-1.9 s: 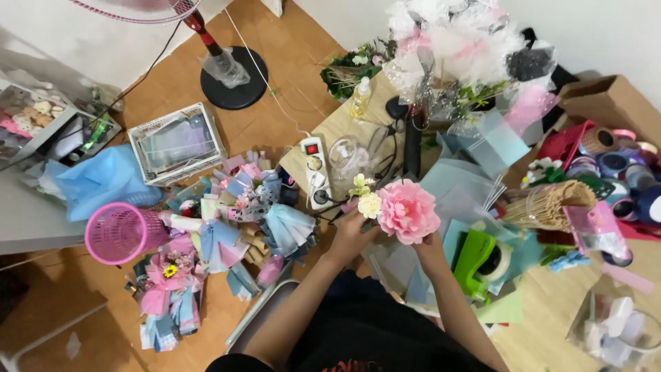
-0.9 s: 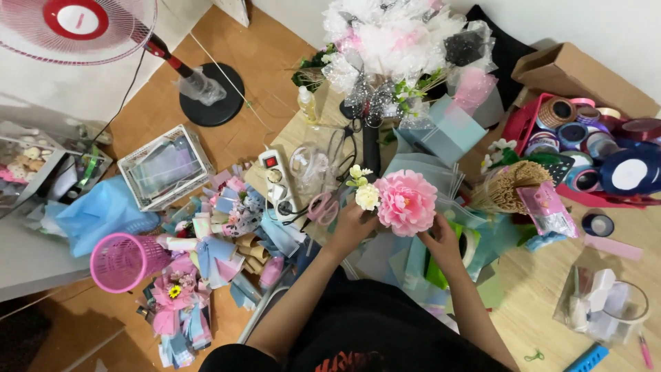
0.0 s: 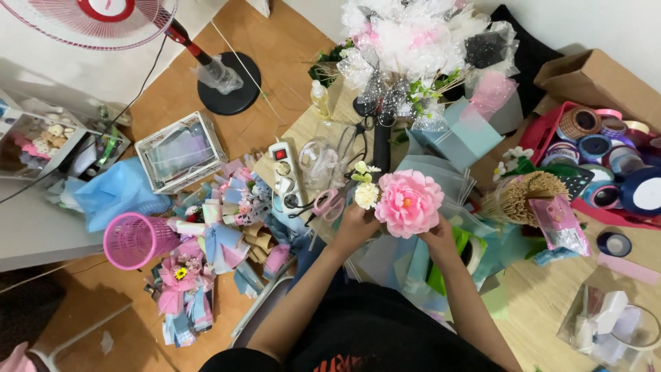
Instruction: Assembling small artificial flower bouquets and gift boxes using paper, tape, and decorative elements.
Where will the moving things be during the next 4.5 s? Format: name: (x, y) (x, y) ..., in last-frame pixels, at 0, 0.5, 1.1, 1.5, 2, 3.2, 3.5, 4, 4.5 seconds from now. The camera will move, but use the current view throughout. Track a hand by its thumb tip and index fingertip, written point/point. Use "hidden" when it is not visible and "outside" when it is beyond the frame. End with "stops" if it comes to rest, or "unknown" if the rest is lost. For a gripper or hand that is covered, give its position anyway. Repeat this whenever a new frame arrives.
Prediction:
large pink artificial peony: (409, 203) (411, 205) (400, 233) (365, 270) (362, 303) (341, 358) (339, 365) (351, 357) (354, 343)
cream and green flower sprig: (365, 187) (375, 189) (362, 211) (340, 251) (326, 287) (279, 312) (273, 332) (279, 325) (282, 314)
cardboard-wrapped foam block with many holes: hidden hidden (364, 265) (335, 288) (321, 316) (289, 319) (286, 317) (294, 311) (298, 312)
left hand: (391, 213)/(384, 190) (391, 221)/(380, 193) (367, 252)/(371, 235) (342, 285)/(345, 265) (319, 320)/(320, 303) (281, 327)/(285, 306) (282, 331)/(283, 311) (291, 325)/(290, 305) (291, 321)/(296, 301)
right hand: (411, 225)/(419, 201) (405, 231)/(416, 208) (387, 246)/(384, 228) (368, 264)/(359, 254) (333, 287)/(328, 289) (322, 329)/(323, 327) (322, 334)/(326, 331) (325, 332)/(337, 312) (334, 318)/(337, 315)

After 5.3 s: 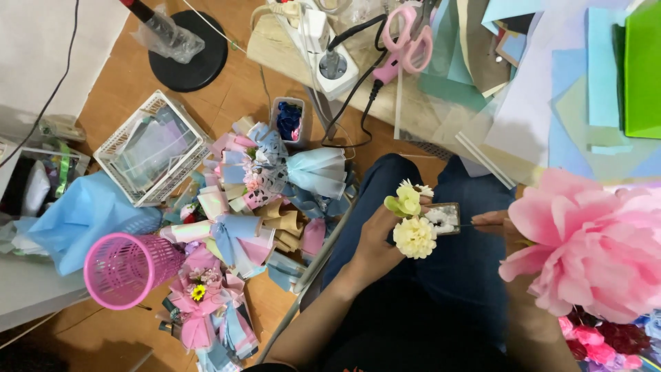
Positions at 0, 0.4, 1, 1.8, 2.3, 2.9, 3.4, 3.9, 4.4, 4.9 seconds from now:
large pink artificial peony: (587, 246) (585, 235) (529, 205) (402, 206) (290, 180) (259, 143) (294, 111) (229, 83) (256, 150) (271, 148)
cream and green flower sprig: (412, 221) (408, 214) (403, 205) (349, 206) (242, 199) (217, 170) (241, 127) (187, 115) (222, 175) (241, 172)
cardboard-wrapped foam block with many holes: (442, 218) (436, 215) (426, 215) hidden hidden hidden hidden hidden hidden hidden
left hand: (429, 238)/(425, 208) (422, 234)/(414, 204) (414, 233)/(402, 202) (381, 232)/(359, 198) (285, 213)/(264, 194) (254, 177)/(226, 156) (284, 144)/(258, 120) (228, 113)/(208, 100) (256, 174)/(235, 166) (274, 176)/(248, 165)
right hand: (516, 224)/(489, 213) (531, 221)/(494, 207) (482, 201)/(448, 202) (401, 248)/(407, 201) (414, 265)/(402, 229) (338, 193)/(329, 188) (359, 181)/(352, 176) (299, 163)/(302, 171) (337, 207)/(332, 208) (378, 206)/(374, 206)

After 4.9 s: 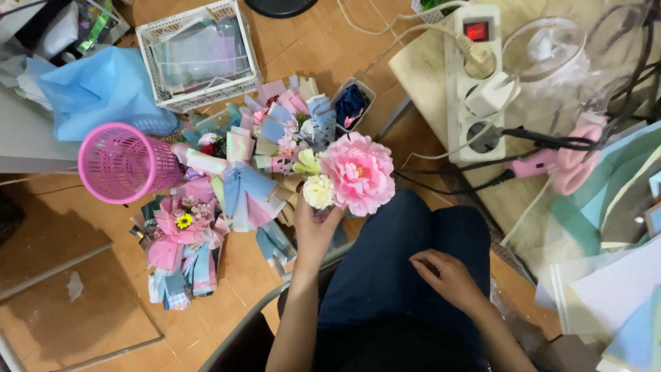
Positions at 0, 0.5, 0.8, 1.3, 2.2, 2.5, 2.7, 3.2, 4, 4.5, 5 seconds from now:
large pink artificial peony: (356, 174) (348, 176) (331, 180) (318, 181) (308, 197) hidden hidden hidden hidden hidden hidden
cream and green flower sprig: (314, 181) (314, 189) (298, 195) (295, 201) (278, 218) hidden hidden hidden hidden hidden hidden
short cardboard-wrapped foam block: hidden (401, 181) (401, 181) (401, 181) (382, 213) (385, 246) (405, 235) (515, 214) (441, 209) (401, 206) (401, 206)
black plastic basket of cardboard pieces: (481, 199) (481, 199) (481, 199) (481, 199) (481, 199) (481, 199) (481, 199) (481, 199) (471, 221) (463, 238) (476, 256)
left hand: (346, 203)/(324, 177) (346, 198)/(321, 180) (331, 201)/(306, 187) (318, 194)/(297, 185) (305, 218)/(275, 205) unknown
right hand: (416, 267)/(409, 262) (433, 202)/(434, 198) (405, 198)/(416, 198) (398, 181)/(400, 188) (376, 226)/(390, 195) (375, 261)/(388, 213) (409, 253)/(419, 234) (534, 233)/(526, 239) (465, 229)/(471, 229) (406, 236)/(408, 233) (453, 301)/(459, 284)

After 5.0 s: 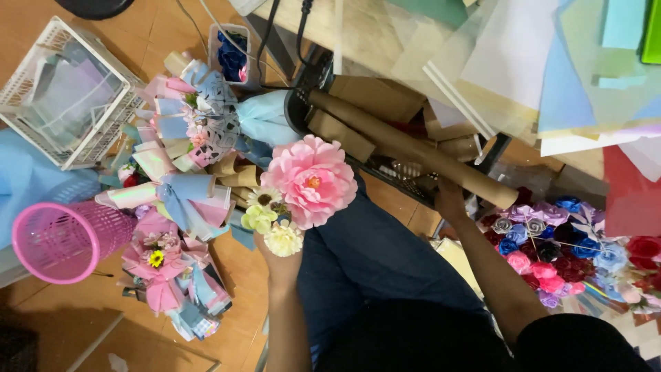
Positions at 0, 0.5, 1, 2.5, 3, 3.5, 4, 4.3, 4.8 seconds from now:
large pink artificial peony: hidden hidden hidden (306, 252) (352, 273) (363, 273) (443, 259) (456, 249) (443, 255)
cream and green flower sprig: hidden hidden hidden (231, 245) (294, 237) (333, 255) (453, 222) (416, 246) (400, 269)
cardboard-wrapped foam block with many holes: hidden hidden hidden (344, 306) (332, 335) (317, 311) (326, 301) (319, 288) (370, 257)
long cardboard-wrapped foam block: hidden hidden (455, 173) (370, 188) (284, 222) (288, 259) (286, 263) (249, 258) (293, 224)
right hand: (435, 189)/(433, 171) (425, 190)/(425, 182) (487, 204)/(491, 185) (370, 256)/(372, 206) (341, 273)/(321, 240) (334, 256)/(303, 270) (407, 252)/(380, 255) (444, 250)/(436, 256) (475, 229)/(457, 236)

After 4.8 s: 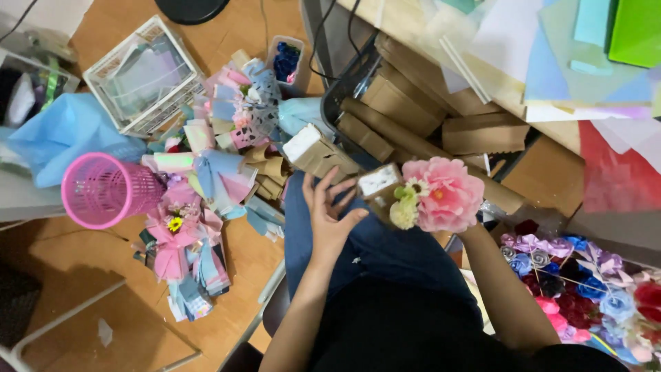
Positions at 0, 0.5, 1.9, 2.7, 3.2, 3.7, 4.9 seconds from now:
large pink artificial peony: (444, 194) (460, 178) (431, 188) (370, 213) (360, 212) (338, 173) (393, 122)
cream and green flower sprig: (406, 205) (433, 164) (403, 163) (327, 203) (324, 196) (313, 170) (378, 138)
long cardboard-wrapped foam block: (321, 157) (304, 171) (358, 247) (372, 263) (353, 262) (335, 246) (415, 131)
left hand: (366, 208)/(333, 170) (304, 190)/(290, 179) (353, 257)/(345, 229) (364, 275)/(357, 251) (344, 270)/(338, 245) (325, 256)/(320, 229) (394, 124)/(373, 117)
right hand: (474, 166)/(458, 181) (474, 152)/(456, 166) (398, 174)/(388, 186) (341, 206)/(338, 202) (333, 228)/(330, 219) (355, 214)/(350, 196) (417, 203)/(409, 201)

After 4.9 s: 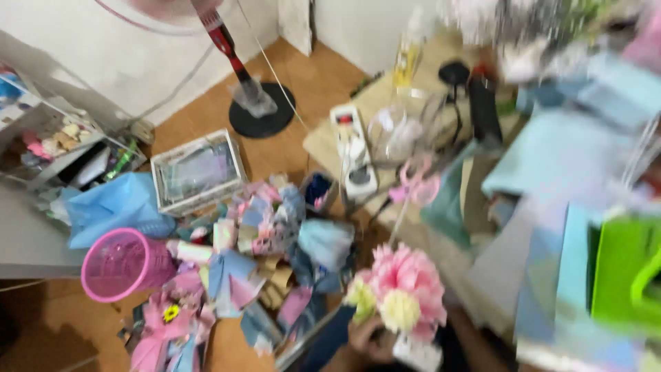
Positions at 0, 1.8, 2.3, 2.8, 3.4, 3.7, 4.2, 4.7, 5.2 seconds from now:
large pink artificial peony: (403, 286) (562, 179) (532, 354) (491, 336) (458, 325) (450, 305) (433, 277) (428, 273) (402, 281)
cream and green flower sprig: (385, 306) hidden (533, 187) stops
long cardboard-wrapped foam block: (416, 351) (347, 302) (374, 307) (371, 307) (373, 304) (373, 298) (368, 294) (366, 294) (360, 292)
left hand: (399, 337)/(381, 321) (344, 299)/(347, 280) (366, 317)/(368, 293) (373, 323)/(367, 296) (389, 319)/(373, 288) (389, 313)/(373, 284) (383, 306)/(367, 282) (383, 308)/(367, 284) (381, 303)/(366, 283)
right hand: outside (594, 206)/(597, 202) (498, 325)/(467, 303) (403, 309)/(396, 303) (390, 296)/(389, 296) (383, 295)/(385, 293) (420, 314)/(423, 310) (422, 331)/(427, 323) (359, 294)/(371, 282)

